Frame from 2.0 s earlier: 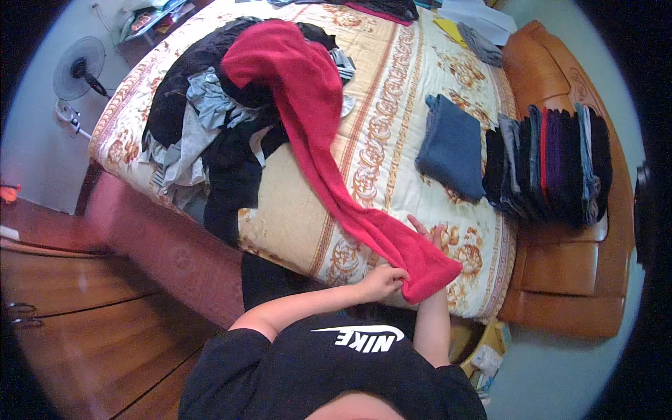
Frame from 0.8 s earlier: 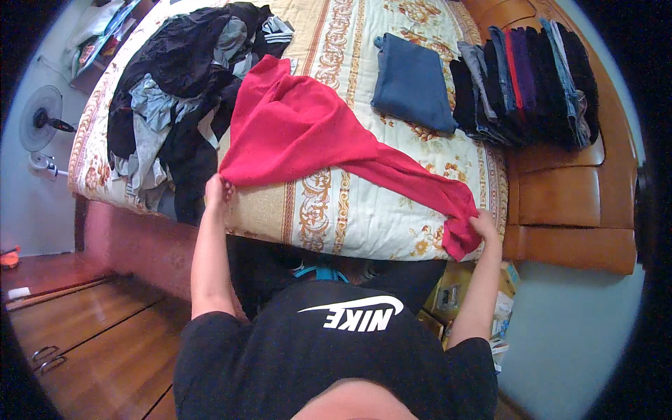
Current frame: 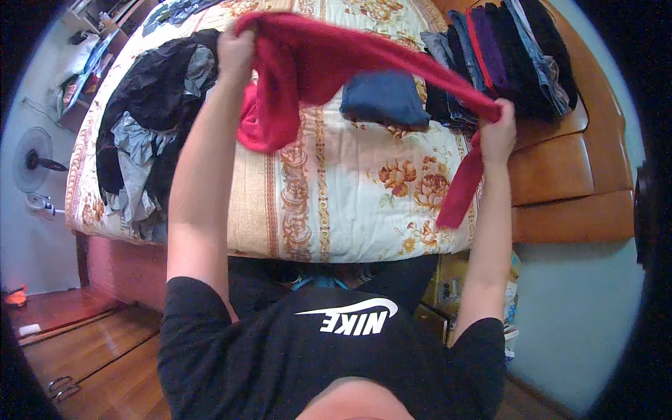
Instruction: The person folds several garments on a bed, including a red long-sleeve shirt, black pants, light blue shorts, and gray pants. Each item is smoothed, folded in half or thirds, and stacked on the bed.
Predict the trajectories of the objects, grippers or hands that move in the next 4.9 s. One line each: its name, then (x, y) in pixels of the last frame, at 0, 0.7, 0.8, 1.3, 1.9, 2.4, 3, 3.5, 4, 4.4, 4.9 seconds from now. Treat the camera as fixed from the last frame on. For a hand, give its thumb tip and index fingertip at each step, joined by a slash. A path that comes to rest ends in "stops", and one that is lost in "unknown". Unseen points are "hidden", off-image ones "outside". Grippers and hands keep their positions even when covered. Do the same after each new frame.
red fleece pants: (331, 58) (277, 186) (276, 187) (294, 141) (283, 187) (284, 210) (306, 216) (314, 214) (306, 214) (281, 205) (283, 197)
left hand: (255, 23)/(259, 18) (226, 214)/(235, 213) (218, 209)/(233, 207) (158, 153)/(170, 142) (193, 205)/(200, 197) (187, 219)/(201, 213) (189, 232)/(199, 222) (195, 236)/(203, 227) (183, 235)/(193, 226) (191, 240)/(190, 236) (190, 191)/(182, 181)
right hand: (483, 111)/(496, 102) (384, 226)/(384, 199) (381, 223)/(382, 198) (438, 165)/(437, 142) (416, 180)/(422, 178) (424, 184)/(416, 181) (471, 207)/(465, 200) (482, 216)/(482, 213) (439, 205)/(448, 187) (425, 186)/(425, 181) (319, 94)/(334, 81)

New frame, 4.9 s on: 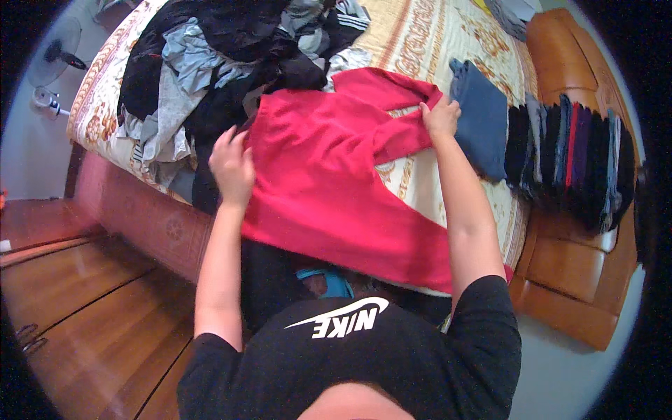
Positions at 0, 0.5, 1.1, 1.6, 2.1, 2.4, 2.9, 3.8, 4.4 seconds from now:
red fleece pants: (341, 189) (346, 188) (357, 209) (384, 234) (381, 231) (402, 245) (402, 247) (422, 249) (407, 248)
left hand: (250, 148)/(245, 133) (288, 114)/(290, 94) (273, 164)/(271, 154) (224, 149)/(229, 133) (267, 202)/(282, 192) (249, 202)/(255, 194) (327, 227)/(335, 215) (391, 201)/(389, 197) (307, 213)/(303, 187)
right hand: (425, 104)/(445, 99) (475, 123)/(469, 116) (422, 197)/(455, 182) (526, 261)/(532, 258) (502, 264)/(505, 257) (511, 279)/(509, 276) (493, 275)/(494, 274) (505, 262)/(505, 261) (505, 272)/(511, 272)

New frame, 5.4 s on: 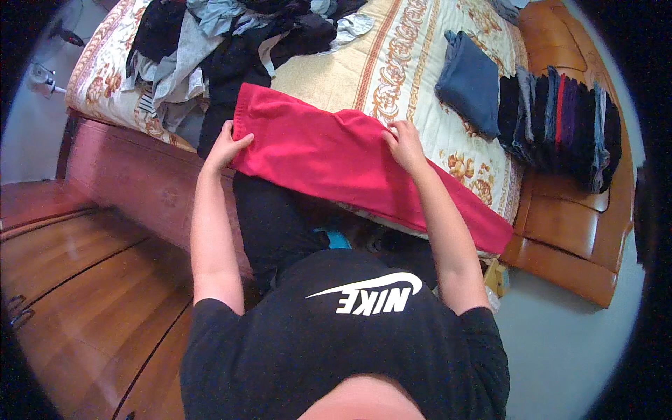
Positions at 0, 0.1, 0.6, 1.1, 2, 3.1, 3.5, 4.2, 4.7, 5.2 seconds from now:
red fleece pants: (352, 163) (351, 162) (342, 166) (348, 151) (338, 146) (348, 148) (346, 145) (342, 145) (341, 150) (354, 153)
left hand: (252, 134)/(242, 125) (255, 129)/(245, 122) (256, 124)/(257, 115) (264, 108)/(266, 108) (234, 142)/(227, 145) (244, 87)/(248, 91) (252, 142)/(234, 132) (238, 147)/(230, 147) (237, 141)/(227, 128) (258, 89)/(253, 77)
right hand: (385, 134)/(392, 128) (370, 126)/(380, 127) (363, 129)/(371, 140) (388, 101)/(382, 106) (331, 181)/(329, 172) (389, 100)/(392, 104) (388, 109)/(385, 106) (327, 185)/(329, 171) (361, 153)/(365, 144) (391, 117)/(398, 122)

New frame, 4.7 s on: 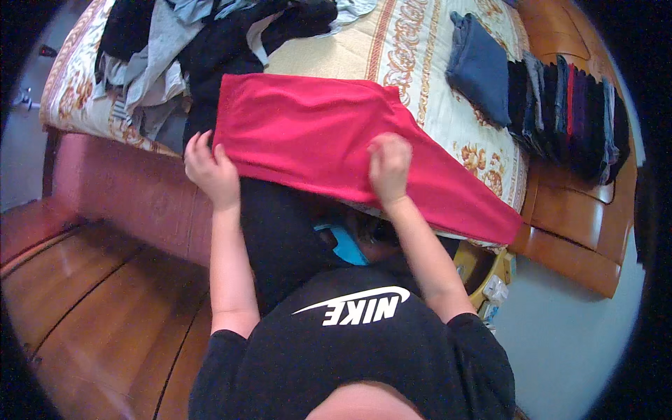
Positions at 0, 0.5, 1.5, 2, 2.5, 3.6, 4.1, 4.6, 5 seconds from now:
red fleece pants: (352, 147) (364, 150) (357, 149) (365, 154) (367, 154) (360, 145) (376, 152) (411, 178) (409, 172)
left hand: (229, 142)/(217, 128) (250, 79)/(243, 65) (253, 94)/(241, 72) (255, 92)/(245, 70) (260, 107)/(251, 82) (215, 159)/(220, 158) (212, 159)/(207, 159) (321, 155)/(321, 129) (419, 221)/(442, 207)
right hand: (374, 149)/(379, 140) (402, 107)/(409, 112) (397, 86)/(402, 88) (363, 135)/(380, 110) (410, 129)/(415, 134) (390, 108)/(402, 103) (342, 136)/(361, 106) (461, 210)/(473, 204) (485, 231)/(483, 235)

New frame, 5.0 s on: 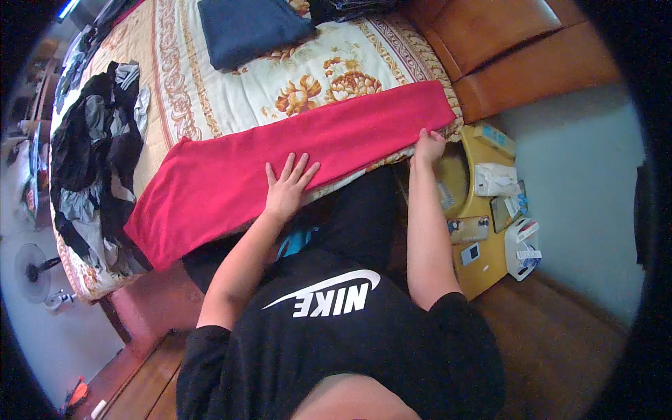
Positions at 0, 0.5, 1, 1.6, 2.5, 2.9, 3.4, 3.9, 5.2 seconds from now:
red fleece pants: (275, 160) (304, 157) (299, 155) (275, 166) (232, 174) (237, 168) (249, 159) (246, 159) (290, 116)
left hand: (309, 192)/(315, 163) (341, 115)/(334, 109) (372, 140)/(368, 114) (361, 151)/(353, 130) (229, 169)/(225, 177) (229, 164)/(229, 172) (278, 143)/(260, 140) (194, 229)/(187, 242) (352, 139)/(346, 113)
right hand: (422, 128)/(429, 132) (413, 135)/(417, 139) (442, 105)/(439, 104) (461, 84)/(454, 83) (331, 116)/(341, 118) (340, 102)/(345, 99) (358, 78)/(368, 68) (279, 172)/(264, 137) (333, 78)/(325, 67)

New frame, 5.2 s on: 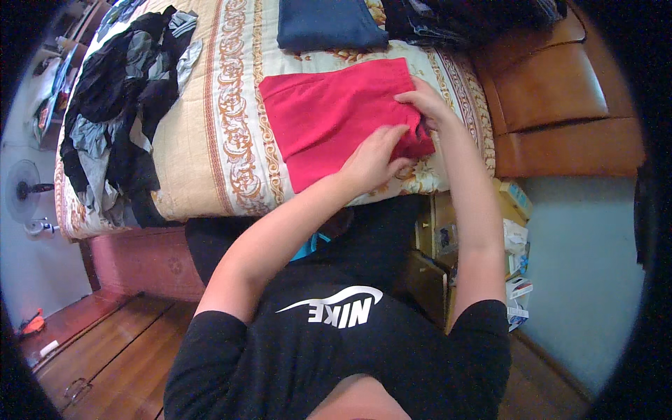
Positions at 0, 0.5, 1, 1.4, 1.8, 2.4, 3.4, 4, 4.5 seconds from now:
red fleece pants: (341, 118) (351, 125) (300, 135) (292, 143) (291, 147) (314, 137) (284, 142) (274, 119) (282, 153)
left hand: (399, 160)/(400, 133) (297, 135)/(299, 143) (260, 172)/(243, 165) (250, 190)/(248, 183) (255, 210)/(253, 204) (264, 136)/(245, 129) (272, 155)/(259, 129) (211, 103)/(208, 92) (219, 187)/(220, 177)
right hand: (395, 95)/(389, 81) (403, 132)/(415, 119) (292, 105)/(300, 90) (266, 83)/(274, 78) (269, 70)/(277, 68) (374, 150)/(397, 133) (310, 143)/(316, 113) (340, 102)/(338, 91) (361, 169)/(355, 158)

